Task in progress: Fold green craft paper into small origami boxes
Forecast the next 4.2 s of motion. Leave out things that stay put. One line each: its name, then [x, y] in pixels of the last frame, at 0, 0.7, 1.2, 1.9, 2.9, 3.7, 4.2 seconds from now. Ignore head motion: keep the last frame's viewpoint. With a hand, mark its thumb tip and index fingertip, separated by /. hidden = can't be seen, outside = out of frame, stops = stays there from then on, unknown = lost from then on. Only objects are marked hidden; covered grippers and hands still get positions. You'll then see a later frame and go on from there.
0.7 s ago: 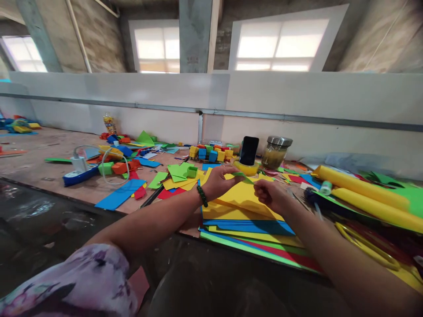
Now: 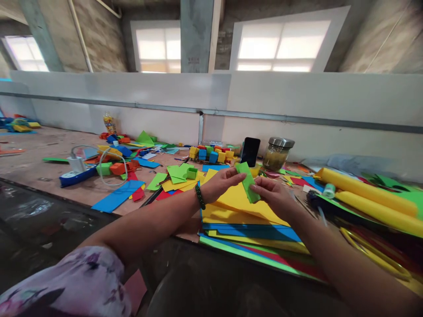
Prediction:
green folded craft paper: [248, 182] [240, 204] [243, 201] [246, 200] [244, 201] [235, 201] [242, 202]
left hand: [249, 175]/[253, 173] [263, 191]/[256, 201] [254, 192]/[248, 200] [243, 208]/[247, 209] [233, 211]/[235, 214] [219, 213]/[233, 214] [221, 213]/[232, 214]
right hand: [249, 188]/[253, 192] [253, 184]/[255, 190] [250, 183]/[251, 188] [247, 195]/[250, 196] [250, 209]/[254, 203] [233, 211]/[242, 210] [252, 208]/[263, 208]

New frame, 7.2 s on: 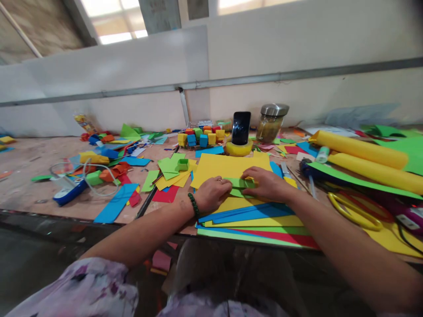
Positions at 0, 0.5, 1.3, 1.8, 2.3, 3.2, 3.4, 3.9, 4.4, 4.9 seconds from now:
green folded craft paper: [239, 186] [241, 189] [239, 183] [235, 180] [233, 179] [237, 180] [236, 180] [234, 182] [236, 185] [234, 186]
left hand: [229, 192]/[228, 195] [228, 194]/[228, 196] [226, 184]/[228, 181] [224, 186]/[233, 169] [231, 195]/[231, 189] unknown
right hand: [243, 188]/[242, 178] [246, 183]/[242, 175] [250, 172]/[252, 170] [242, 180]/[240, 180] [235, 183]/[243, 187] [252, 186]/[267, 188] [250, 179]/[250, 175] [241, 185]/[239, 171] [245, 182]/[239, 185] [245, 190]/[242, 192]

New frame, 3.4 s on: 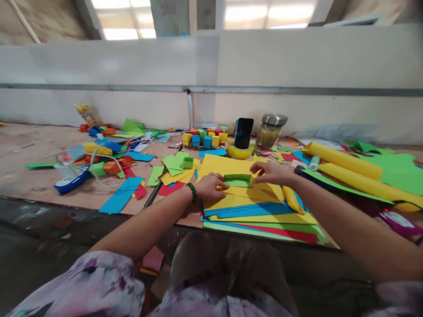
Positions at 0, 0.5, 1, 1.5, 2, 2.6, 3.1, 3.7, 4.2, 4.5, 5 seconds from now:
green folded craft paper: [238, 180] [237, 182] [239, 185] [236, 185] [237, 188] [235, 183] [233, 184] [235, 184] [233, 182] [230, 184] [236, 183]
left hand: [225, 194]/[228, 188] [236, 189]/[235, 183] [240, 197]/[236, 184] [235, 191]/[235, 182] [233, 188]/[234, 181] [219, 182]/[231, 175] [226, 197]/[226, 197] [224, 197]/[225, 199] [225, 198]/[234, 194] [217, 199]/[223, 199] [229, 181]/[227, 177]
right hand: [251, 181]/[251, 177] [244, 185]/[242, 172] [247, 183]/[241, 185] [247, 189]/[244, 192] [247, 194]/[240, 193] [244, 185]/[250, 188] [235, 189]/[244, 195] [242, 192]/[258, 192] [239, 187]/[242, 189] [238, 189]/[240, 193] [240, 181]/[240, 176]

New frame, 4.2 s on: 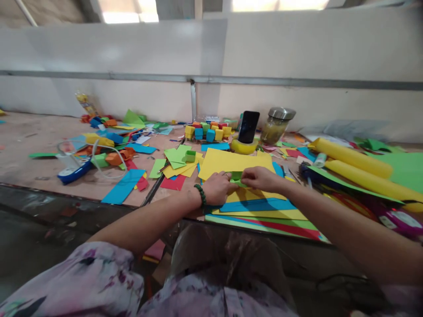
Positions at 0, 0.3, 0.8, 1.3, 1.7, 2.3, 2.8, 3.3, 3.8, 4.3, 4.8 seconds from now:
green folded craft paper: [236, 178] [233, 179] [239, 179] [245, 168] [241, 171] [241, 169] [241, 166] [239, 171] [242, 169] [245, 177] [250, 190]
left hand: [228, 193]/[237, 190] [219, 194]/[226, 195] [232, 177]/[230, 172] [242, 175]/[244, 169] [240, 165]/[244, 166] [237, 165]/[238, 169] [237, 163]/[238, 160] [243, 163]/[244, 164] [237, 162]/[239, 161] [243, 170]/[246, 168] [246, 183]/[247, 184]
right hand: [243, 182]/[245, 184] [241, 185]/[243, 189] [244, 177]/[244, 172] [251, 163]/[250, 155] [239, 174]/[249, 152] [251, 168]/[250, 155] [250, 165]/[247, 159] [245, 170]/[249, 169] [262, 165]/[262, 160] [261, 175]/[260, 179] [250, 175]/[248, 179]

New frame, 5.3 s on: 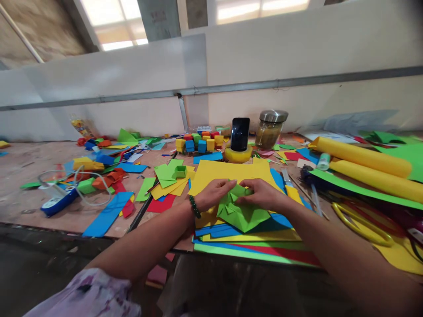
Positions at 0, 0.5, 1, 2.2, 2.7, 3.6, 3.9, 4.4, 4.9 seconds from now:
green folded craft paper: [241, 210] [244, 197] [241, 196] [240, 185] [239, 203] [243, 210] [241, 199] [238, 200] [241, 206]
left hand: [238, 180]/[236, 191] [233, 187]/[231, 188] [221, 169]/[215, 173] [229, 170]/[228, 178] [231, 201]/[228, 204] [232, 204]/[228, 207] [235, 198]/[235, 195] [225, 198]/[228, 196] [228, 204]/[231, 204]
right hand: [236, 201]/[240, 196] [237, 191]/[241, 191] [243, 196]/[240, 194] [242, 182]/[243, 179] [243, 191]/[238, 175] [243, 199]/[245, 200] [245, 186]/[252, 192] [245, 190]/[253, 197] [243, 194]/[250, 195]

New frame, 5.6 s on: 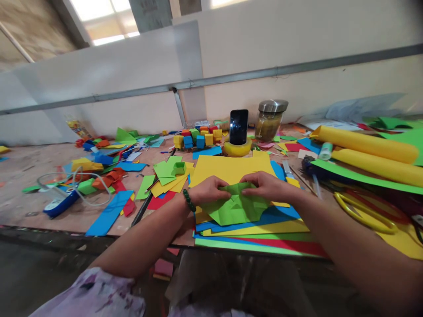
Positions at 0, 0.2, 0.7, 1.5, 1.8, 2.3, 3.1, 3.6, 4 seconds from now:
green folded craft paper: [237, 204] [238, 201] [238, 197] [238, 199] [238, 197] [239, 193] [239, 200] [244, 186] [244, 187]
left hand: [232, 197]/[228, 199] [229, 193]/[228, 197] [232, 196]/[240, 189] [229, 191]/[238, 182] [231, 188]/[237, 179] [228, 189]/[233, 185] [228, 190]/[235, 190] [236, 192]/[235, 167] [227, 185]/[235, 172]
right hand: [241, 193]/[240, 192] [244, 191]/[236, 188] [246, 186]/[239, 182] [242, 188]/[242, 191] [244, 186]/[241, 187] [246, 184]/[241, 182] [245, 189]/[233, 185] [243, 183]/[236, 175] [244, 184]/[238, 169]

